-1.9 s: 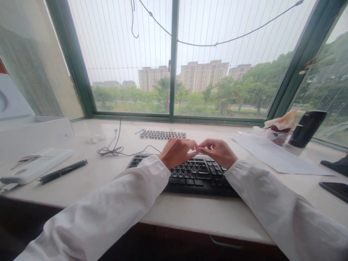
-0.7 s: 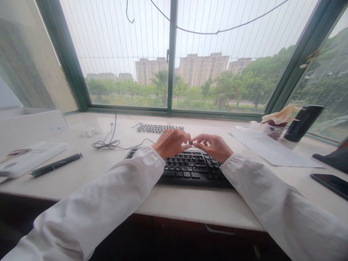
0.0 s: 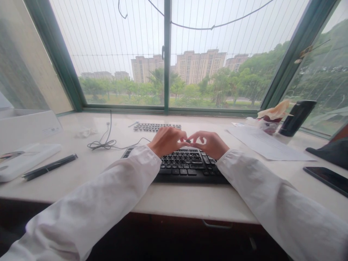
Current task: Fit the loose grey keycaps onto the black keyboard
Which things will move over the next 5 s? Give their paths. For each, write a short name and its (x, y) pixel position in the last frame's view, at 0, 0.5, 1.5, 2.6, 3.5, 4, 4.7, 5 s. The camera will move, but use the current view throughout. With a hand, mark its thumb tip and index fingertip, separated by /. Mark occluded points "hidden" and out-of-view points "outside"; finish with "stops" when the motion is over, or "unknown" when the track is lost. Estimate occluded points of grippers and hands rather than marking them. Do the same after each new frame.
small dark grey keycap: (188, 141) (186, 141) (185, 154) (185, 159) (183, 161) stops
left hand: (190, 145)/(185, 141) (189, 144)/(185, 141) (187, 156)/(181, 156) (185, 161)/(182, 158) (183, 161)/(180, 158) (182, 163)/(174, 154) (176, 145)/(167, 141) (160, 135)/(156, 133)
right hand: (188, 143)/(189, 141) (189, 143)/(190, 141) (186, 153)/(187, 153) unknown

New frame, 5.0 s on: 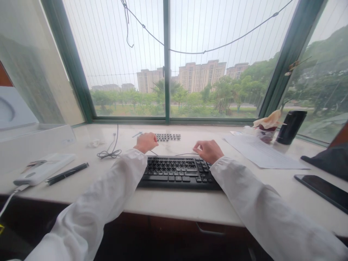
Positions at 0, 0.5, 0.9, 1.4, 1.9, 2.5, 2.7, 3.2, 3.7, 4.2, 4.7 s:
small dark grey keycap: hidden hidden (167, 138) (170, 138) (177, 150) (178, 155) (179, 154) (180, 148) stops
white cleaning wipe: (195, 146) (195, 146) (195, 146) (195, 146) (196, 150) (173, 158) (175, 158) (179, 150) (174, 156) (175, 157) (173, 155)
left hand: (160, 145)/(157, 143) (165, 140)/(165, 140) (167, 141)/(167, 140) (171, 140)/(172, 137) (175, 152)/(177, 151) (180, 157)/(178, 156) (179, 156)/(178, 154) (180, 150)/(179, 148) (181, 151)/(177, 149) (182, 152)/(179, 150) (182, 151)/(181, 147)
right hand: (194, 148)/(195, 150) (192, 147)/(194, 150) (192, 148)/(194, 152) (194, 146)/(196, 148) (200, 150)/(201, 151) (179, 154)/(185, 154) (179, 153)/(184, 150) (185, 143)/(188, 141) (181, 148)/(181, 152) (180, 148)/(181, 154) (182, 148)/(179, 151)

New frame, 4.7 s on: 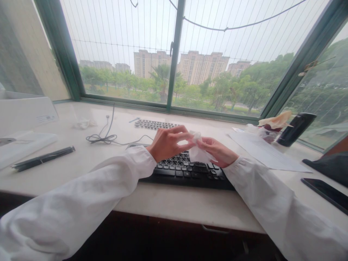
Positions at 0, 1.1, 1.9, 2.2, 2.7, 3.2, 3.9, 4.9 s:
small dark grey keycap: (194, 141) (187, 141) (180, 161) stops
white cleaning wipe: (198, 149) (202, 142) stops
left hand: (195, 144)/(194, 139) (186, 144)/(185, 142) (181, 162)/(182, 161) (181, 164)/(182, 163) (182, 164)/(182, 163) (182, 163)/(181, 162) (182, 163)/(178, 160) (181, 162)/(179, 160)
right hand: (196, 140)/(189, 144) (198, 136)/(198, 142) (196, 142)/(195, 142) (189, 150)/(190, 152) (184, 159)/(184, 161) (183, 162)/(183, 162) stops

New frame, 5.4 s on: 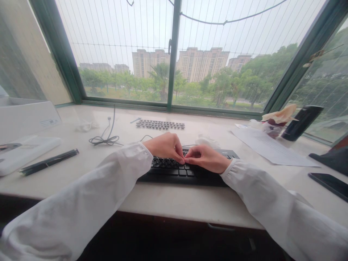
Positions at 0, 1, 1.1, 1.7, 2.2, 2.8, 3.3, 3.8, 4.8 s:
small dark grey keycap: hidden hidden hidden hidden hidden (168, 126) (179, 128) (193, 139) (198, 137)
white cleaning wipe: (206, 140) (206, 140) (206, 140) (206, 140) (206, 140) (206, 140) (206, 141) (198, 137) (203, 135)
left hand: (185, 163)/(182, 160) (184, 156)/(181, 154) (182, 148)/(179, 147) (165, 131)/(153, 134) (162, 128)/(161, 129) (168, 128)/(168, 126) (180, 130)/(181, 128) (192, 141)/(192, 139) (199, 140)/(198, 136)
right hand: (184, 161)/(186, 162) (185, 157)/(189, 159) (189, 149)/(192, 151) (202, 140)/(203, 142) (218, 135)/(216, 135) (211, 136)/(212, 137) (209, 140)/(209, 141) (196, 136)/(195, 138) (201, 132)/(191, 135)

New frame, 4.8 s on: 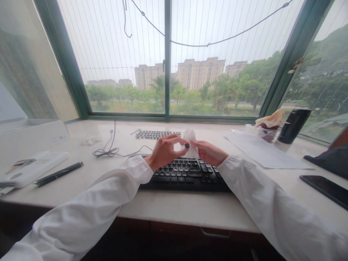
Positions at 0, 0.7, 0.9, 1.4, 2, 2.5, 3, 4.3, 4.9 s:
small dark grey keycap: (187, 146) (186, 146) (187, 146) (187, 147) (185, 146) (186, 145) (186, 148) (171, 161) (171, 167)
white cleaning wipe: (191, 144) (190, 145) (191, 145) (188, 148) (188, 150) (187, 150) (189, 153) (196, 147) (196, 147)
left hand: (188, 148)/(187, 145) (187, 148)/(185, 146) (188, 148)/(185, 146) (188, 149)/(186, 147) (188, 148)/(184, 146) (188, 148)/(185, 147) (187, 150)/(184, 149) (170, 164)/(176, 160) (170, 170)/(175, 166)
right hand: (190, 141)/(183, 144) (188, 144)/(182, 147) (189, 143)/(183, 147) (189, 144)/(184, 150) (188, 145)/(183, 150) (188, 144)/(183, 149) (187, 144)/(184, 152) (202, 141)/(205, 138) (182, 158)/(183, 161)

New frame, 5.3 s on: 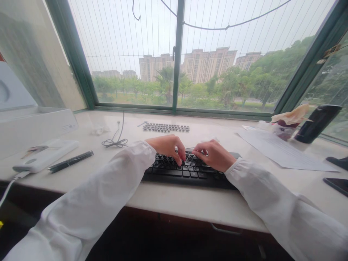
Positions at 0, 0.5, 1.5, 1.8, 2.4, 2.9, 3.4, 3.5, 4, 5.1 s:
left hand: (182, 166)/(185, 161) (183, 166)/(183, 160) (183, 163)/(180, 160) (182, 164)/(181, 161) (182, 165)/(179, 154) (184, 167)/(177, 150) (183, 167)/(177, 152) (183, 167)/(177, 152) (181, 164)/(178, 157) (179, 163)/(178, 160)
right hand: (194, 153)/(193, 155) (186, 163)/(186, 164) (183, 162)/(184, 164) (183, 163)/(185, 165) (184, 163)/(186, 164) (184, 163)/(188, 164) (185, 162)/(188, 163) (185, 162)/(188, 163) (185, 163)/(189, 162) (183, 165)/(187, 164)

